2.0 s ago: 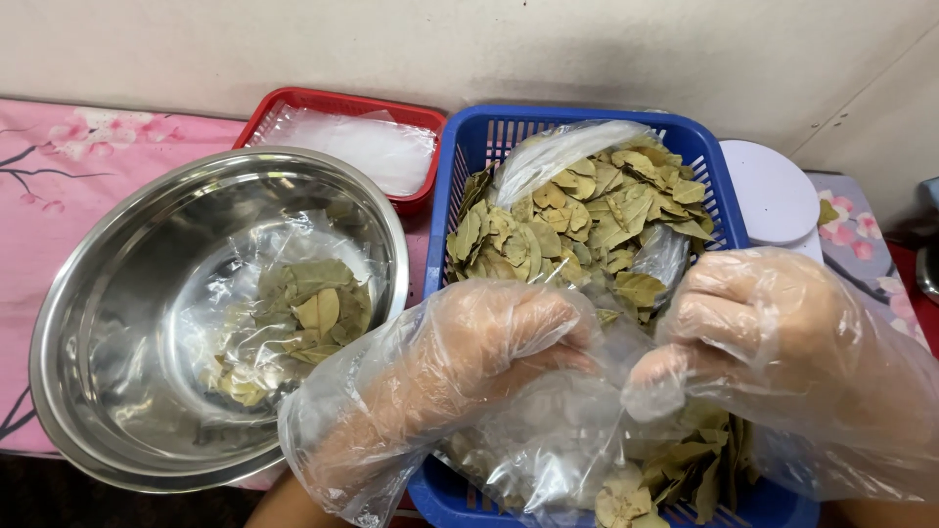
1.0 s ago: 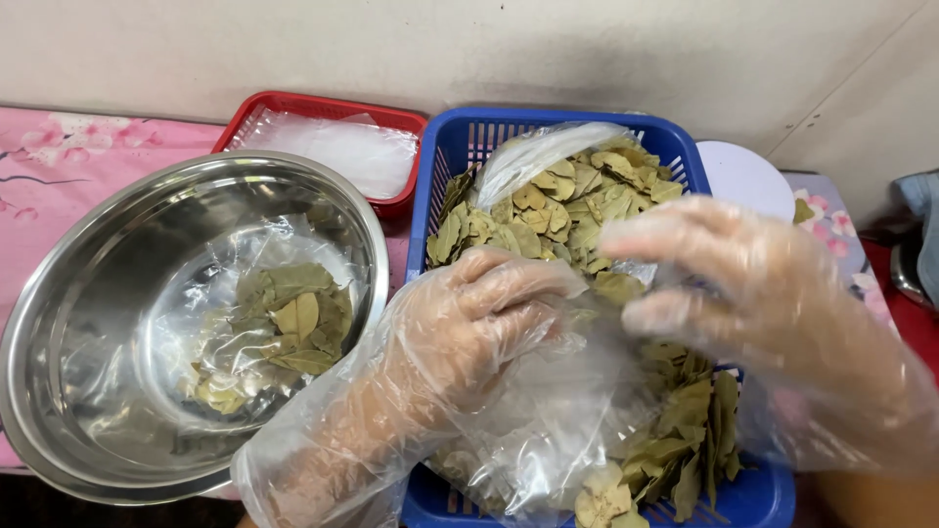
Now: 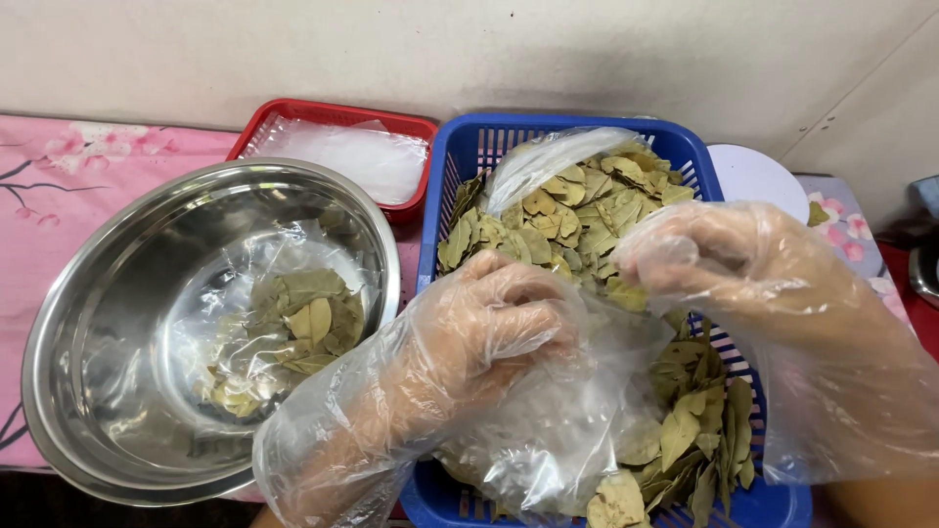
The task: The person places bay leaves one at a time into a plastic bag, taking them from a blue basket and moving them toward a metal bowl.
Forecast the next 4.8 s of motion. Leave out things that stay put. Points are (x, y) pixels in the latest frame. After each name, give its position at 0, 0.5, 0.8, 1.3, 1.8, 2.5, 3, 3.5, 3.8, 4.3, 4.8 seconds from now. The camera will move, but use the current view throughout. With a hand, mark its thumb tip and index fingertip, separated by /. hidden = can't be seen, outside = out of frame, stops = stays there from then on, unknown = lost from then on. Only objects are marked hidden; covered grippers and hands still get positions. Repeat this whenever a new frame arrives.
small clear plastic bag: (594, 374) (595, 369) (588, 369) (591, 368) (578, 379) (580, 391) (583, 402) (582, 410) (582, 397) stops
bunch of dried bay leaves: hidden hidden hidden (577, 248) (629, 234) (655, 305) (635, 353) (652, 316) (656, 302) (624, 331) (618, 362)
left hand: (563, 340)/(569, 346) (561, 347)/(570, 337) (561, 340)/(564, 340) (556, 339)/(558, 340) (545, 319)/(557, 322) (541, 325)/(570, 333) (560, 351)/(582, 334) (544, 329)/(574, 325) (554, 325)/(556, 318) (548, 322)/(552, 317) (547, 321)/(543, 315)
right hand: (635, 277)/(619, 278) (591, 280)/(572, 207) (554, 287)/(553, 230) (577, 259)/(597, 271) (650, 231)/(652, 198) (728, 298)/(700, 237) (711, 338)/(664, 318) (627, 306)/(642, 268) (645, 276)/(664, 277) (627, 311)/(629, 281) (615, 331)/(596, 320)

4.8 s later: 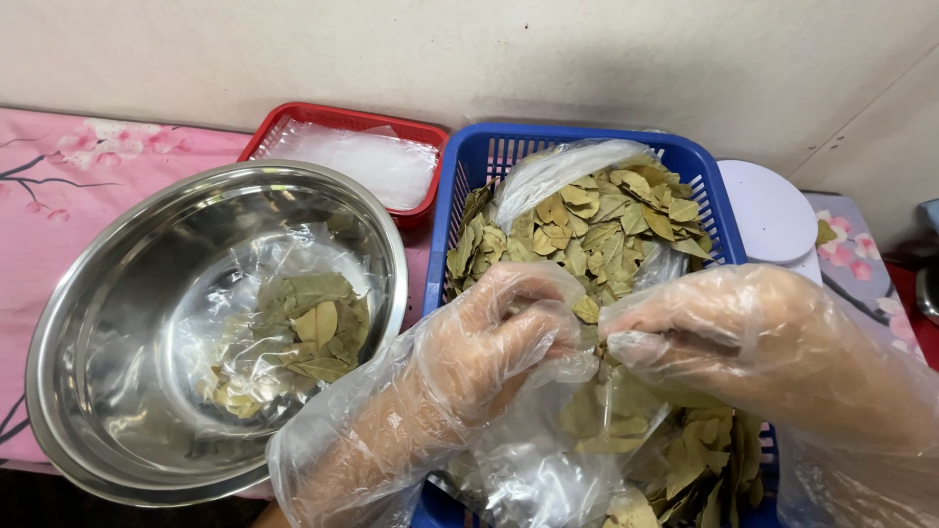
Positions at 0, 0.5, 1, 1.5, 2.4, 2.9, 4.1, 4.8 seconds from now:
bunch of dried bay leaves: (631, 378) (634, 367) (624, 382) (653, 327) (608, 353) (612, 357) hidden hidden
left hand: (560, 334)/(556, 328) (552, 327)/(557, 320) (558, 332)/(559, 322) (553, 326)/(554, 319) (560, 345)/(569, 330) (564, 345)/(568, 334) (548, 319)/(549, 315) (551, 333)/(555, 317)
right hand: (628, 347)/(608, 334) (632, 323)/(641, 288) (621, 341)/(611, 341) (676, 354)/(659, 307) (628, 370)/(614, 317) (709, 364)/(680, 333) (661, 308)/(651, 295) (652, 292)/(635, 261)

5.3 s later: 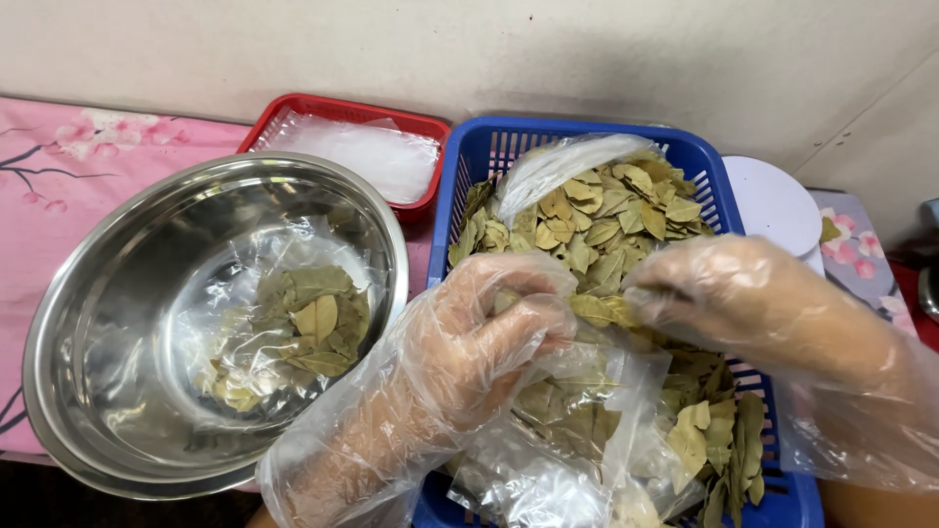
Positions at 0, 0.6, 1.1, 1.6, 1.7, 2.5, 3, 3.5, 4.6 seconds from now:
few dried bay leaves: (624, 305) (644, 266) (649, 302) hidden hidden hidden hidden hidden hidden
dried bay leaf: hidden hidden hidden hidden hidden (695, 282) (647, 334) (599, 422) hidden
left hand: (552, 333)/(562, 316) (558, 328)/(555, 314) (559, 326)/(555, 312) (563, 333)/(560, 318) (559, 331)/(556, 311) (558, 323)/(554, 311) (553, 336)/(557, 308) (535, 331)/(542, 305) (544, 323)/(540, 306)
right hand: (641, 312)/(626, 295) (683, 251)/(676, 233) (669, 303)/(670, 254) (674, 297)/(650, 302) (667, 281)/(634, 244) (685, 231)/(676, 229) (665, 280)/(677, 288) (660, 333)/(644, 280) (685, 274)/(682, 214)

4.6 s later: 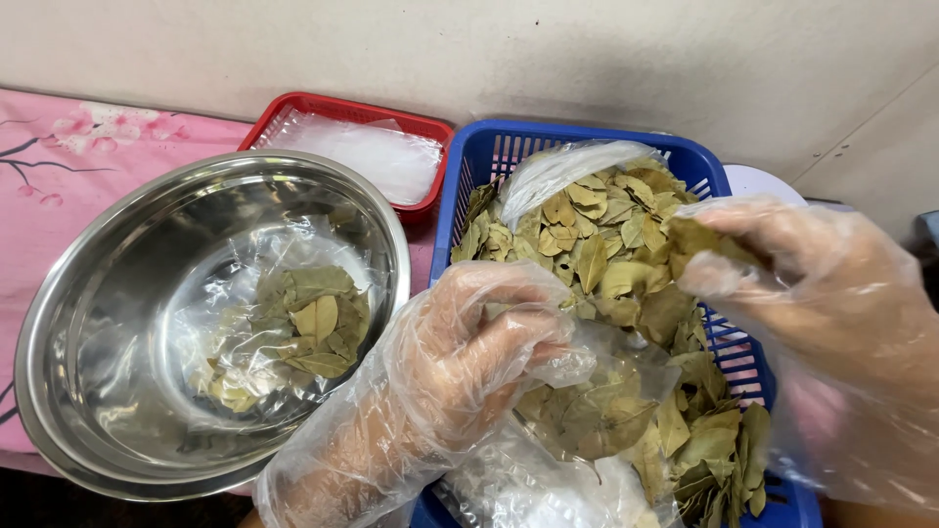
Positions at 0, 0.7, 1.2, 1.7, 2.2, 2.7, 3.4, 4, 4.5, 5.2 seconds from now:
small clear plastic bag: (591, 396) (592, 409) (588, 411) (578, 414) (565, 401) (579, 400) (579, 401) (587, 430) (589, 447) (571, 428)
few dried bay leaves: (697, 257) (691, 306) (632, 344) hidden hidden hidden hidden hidden hidden hidden
few dried bay leaves: hidden hidden hidden hidden hidden (609, 284) (683, 296) (685, 360) (646, 355) hidden
left hand: (552, 328)/(549, 311) (567, 343)/(565, 327) (541, 337)/(556, 309) (542, 336)/(563, 304) (535, 329)/(542, 312) (539, 335)/(550, 306) (551, 329)/(546, 311) (569, 352)/(566, 339) (572, 361)/(575, 345) (535, 334)/(552, 304)
right hand: (691, 281)/(688, 221) (682, 304)/(710, 261) (651, 341)/(654, 327) (622, 365)/(645, 367) (622, 424)/(603, 377) (608, 344)/(609, 298) (711, 271)/(701, 255) (750, 363)/(703, 325) (631, 381)/(623, 342) (646, 462)/(592, 395)

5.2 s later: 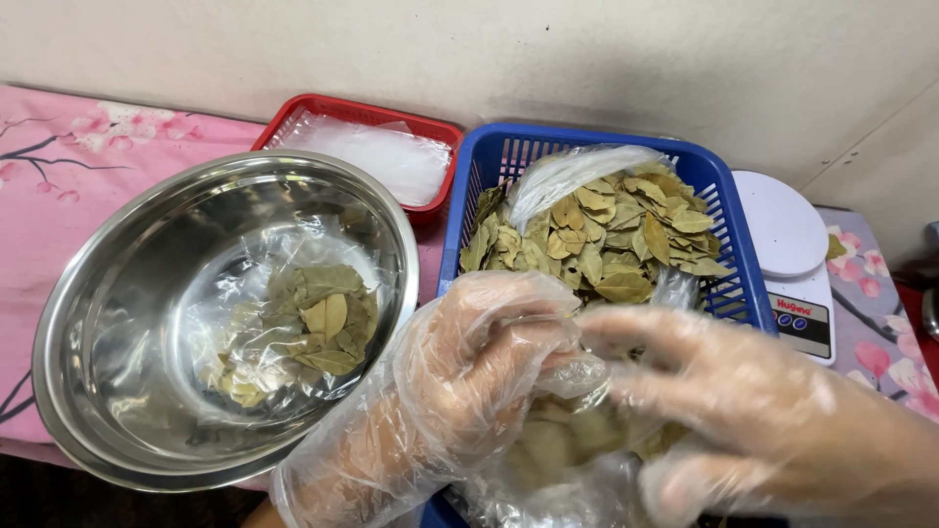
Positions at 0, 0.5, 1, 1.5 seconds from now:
small clear plastic bag: (575, 425) (574, 396) (620, 296) (635, 327)
left hand: (540, 332)/(558, 303) (546, 344)/(550, 313) (577, 341)/(524, 215) (597, 320)/(577, 332)
right hand: (649, 462)/(595, 395) (631, 392)/(632, 368) (713, 291)/(715, 277) (728, 299)/(722, 287)

